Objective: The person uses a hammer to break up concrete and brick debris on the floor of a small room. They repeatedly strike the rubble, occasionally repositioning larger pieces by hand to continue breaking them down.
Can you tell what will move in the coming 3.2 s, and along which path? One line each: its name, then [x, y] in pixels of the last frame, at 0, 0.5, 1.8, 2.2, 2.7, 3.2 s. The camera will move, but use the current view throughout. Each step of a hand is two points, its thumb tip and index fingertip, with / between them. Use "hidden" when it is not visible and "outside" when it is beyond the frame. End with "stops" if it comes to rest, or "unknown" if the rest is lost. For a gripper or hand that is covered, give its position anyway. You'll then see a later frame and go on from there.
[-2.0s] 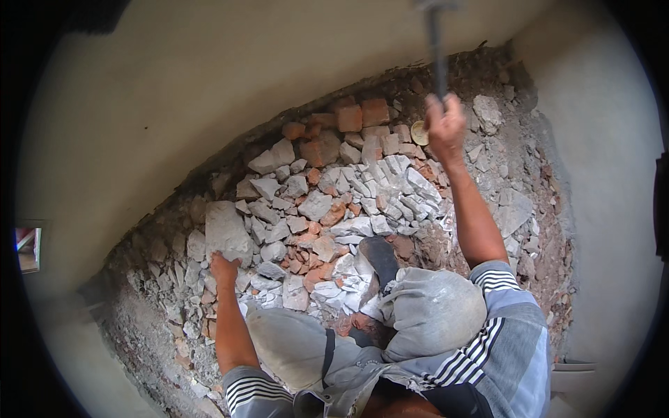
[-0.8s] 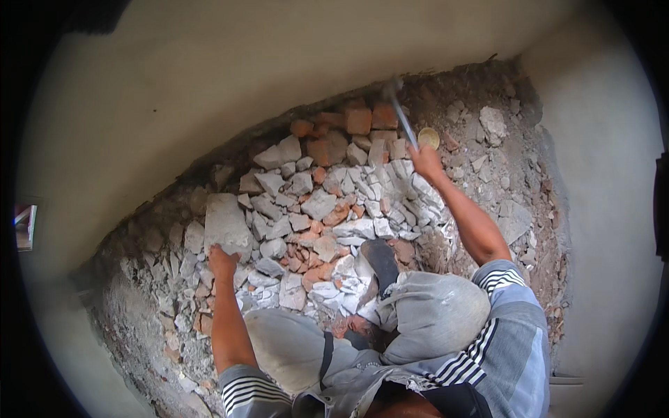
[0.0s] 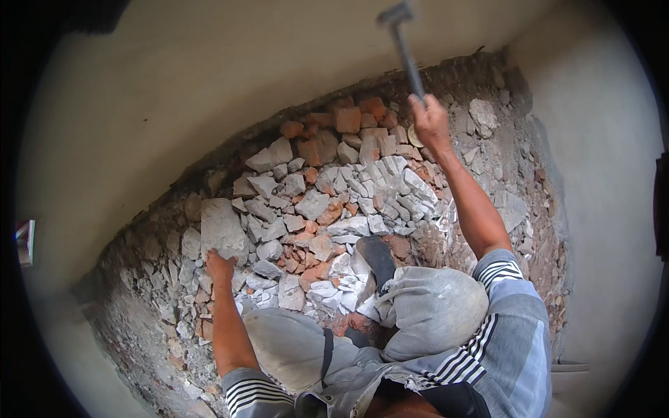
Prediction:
hammer with dark metal handle: [407, 52] [382, 122] [421, 89] [380, 96] [372, 159] [412, 207]
right hand: [412, 103]/[416, 110] [387, 145]/[394, 146] [393, 131]/[395, 134] [382, 142]/[383, 152] [371, 181]/[372, 195] [416, 237]/[422, 237]

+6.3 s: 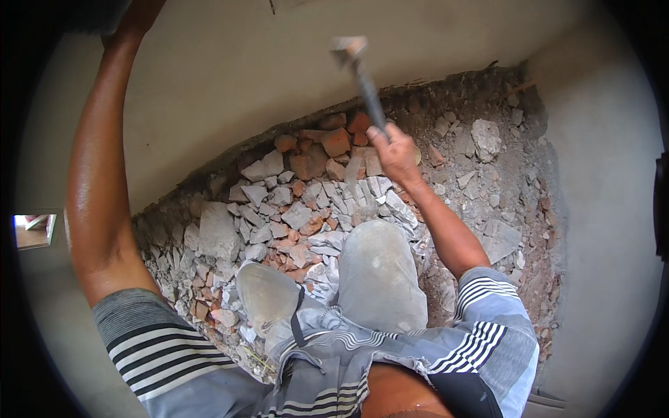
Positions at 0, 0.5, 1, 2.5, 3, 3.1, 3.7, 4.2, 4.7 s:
hammer with dark metal handle: [365, 86] [353, 143] [350, 154] hidden hidden hidden hidden hidden [409, 206]
right hand: [374, 137]/[377, 140] [361, 169]/[369, 172] [361, 169]/[366, 163] [397, 194]/[402, 187] [409, 182]/[415, 175] [412, 179]/[418, 172] [417, 168]/[424, 168] [416, 195]/[419, 189] [430, 213]/[439, 201]

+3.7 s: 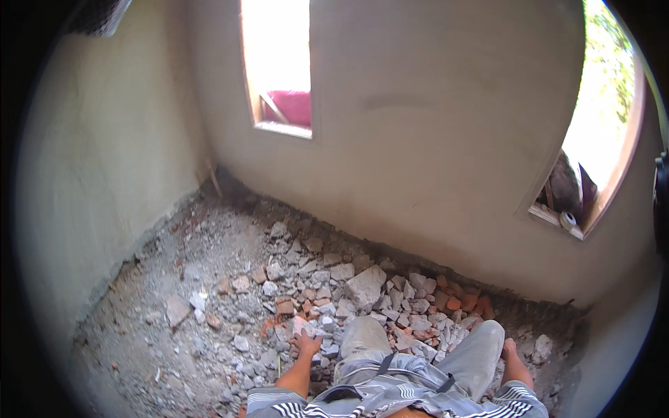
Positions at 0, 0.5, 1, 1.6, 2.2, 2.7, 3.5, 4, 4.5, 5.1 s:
hammer with dark metal handle: hidden hidden [499, 342] [392, 363] [326, 379] [277, 383] [307, 339] [296, 349] [410, 374] [475, 336]
left hand: [324, 337]/[301, 329] [398, 223]/[383, 196] [455, 210]/[442, 205] [374, 347]/[406, 358] [308, 353]/[326, 361] [302, 388]/[295, 397] [322, 355]/[324, 371] [307, 328]/[338, 352] outside outside
right hand: [499, 341]/[501, 345] [491, 354]/[493, 354] [508, 349]/[513, 348] [438, 376]/[437, 362] [486, 392]/[488, 384] [499, 400]/[502, 394] [422, 390]/[426, 370] outside/[354, 396] [407, 392]/[400, 407] [485, 357]/[491, 365]

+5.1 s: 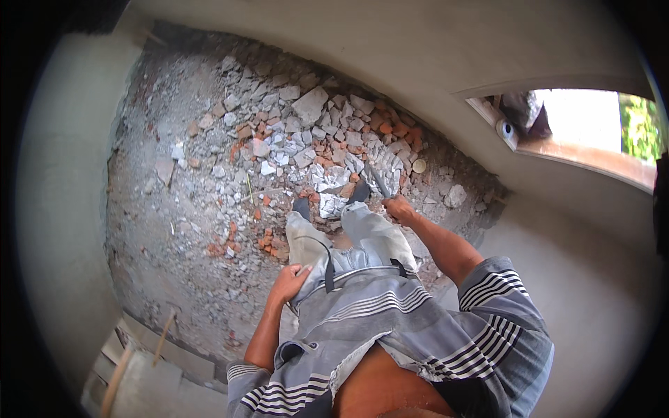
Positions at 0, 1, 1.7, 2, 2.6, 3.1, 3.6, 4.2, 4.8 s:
hammer with dark metal handle: [379, 183] [347, 143] [357, 138] [358, 136] [312, 72] [333, 100] [377, 79] [331, 95] [328, 105]
left hand: [310, 268]/[304, 279] [333, 278]/[337, 286] [340, 274]/[339, 284] [320, 274]/[313, 280] [281, 189]/[276, 195] [298, 123]/[286, 120] [315, 120]/[301, 113] stops
right hand: [381, 202]/[385, 209] [361, 154]/[369, 159] [371, 152]/[378, 155] [369, 150]/[375, 155] [325, 94]/[334, 101] [335, 105]/[340, 105] [348, 90]/[345, 84] [334, 105]/[338, 104] [335, 110]/[341, 103]

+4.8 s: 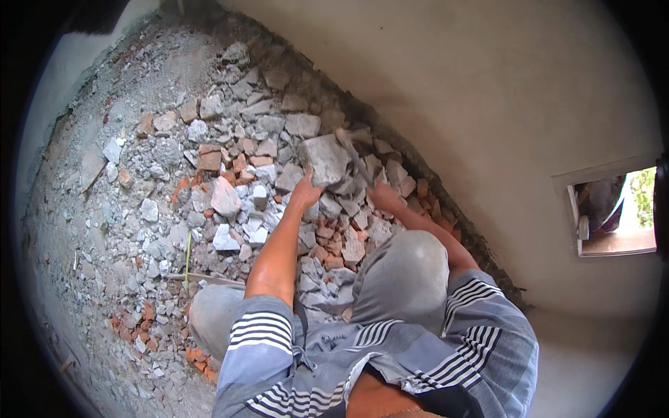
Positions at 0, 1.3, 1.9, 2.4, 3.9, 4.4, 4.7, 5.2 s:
hammer with dark metal handle: [356, 160] [359, 142] [353, 147] [359, 180] [425, 55] [387, 95] [407, 100] [442, 52]
right hand: [368, 170]/[376, 163] [367, 175]/[374, 178] [359, 183]/[366, 183] [354, 202]/[362, 199] [403, 114]/[406, 120] [389, 135]/[394, 139] [395, 126]/[396, 130] [425, 101]/[415, 114]

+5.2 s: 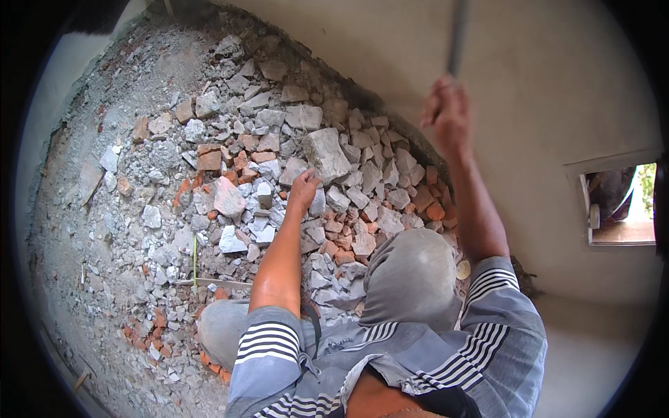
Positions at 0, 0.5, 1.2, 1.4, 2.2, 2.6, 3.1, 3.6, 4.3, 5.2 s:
hammer with dark metal handle: [457, 37] [354, 124] [407, 89] [569, 129] [364, 186] [580, 129] [480, 65] [363, 153] [379, 94] [484, 73]
left hand: [320, 179]/[312, 171] [318, 182]/[314, 172] [296, 169]/[298, 168] [251, 144]/[257, 145] [141, 159]/[153, 162] [146, 155]/[157, 160] [149, 151]/[160, 157] [149, 148]/[161, 152] [153, 151]/[162, 157] [161, 150]/[168, 156]
right hand: [441, 90]/[430, 103] [364, 163]/[371, 169] [406, 152]/[408, 156] [467, 126]/[455, 135] [369, 217]/[376, 212] [474, 124]/[459, 133] [445, 130]/[442, 147] [382, 185]/[390, 183] [390, 138]/[396, 141] [408, 107]/[400, 112]

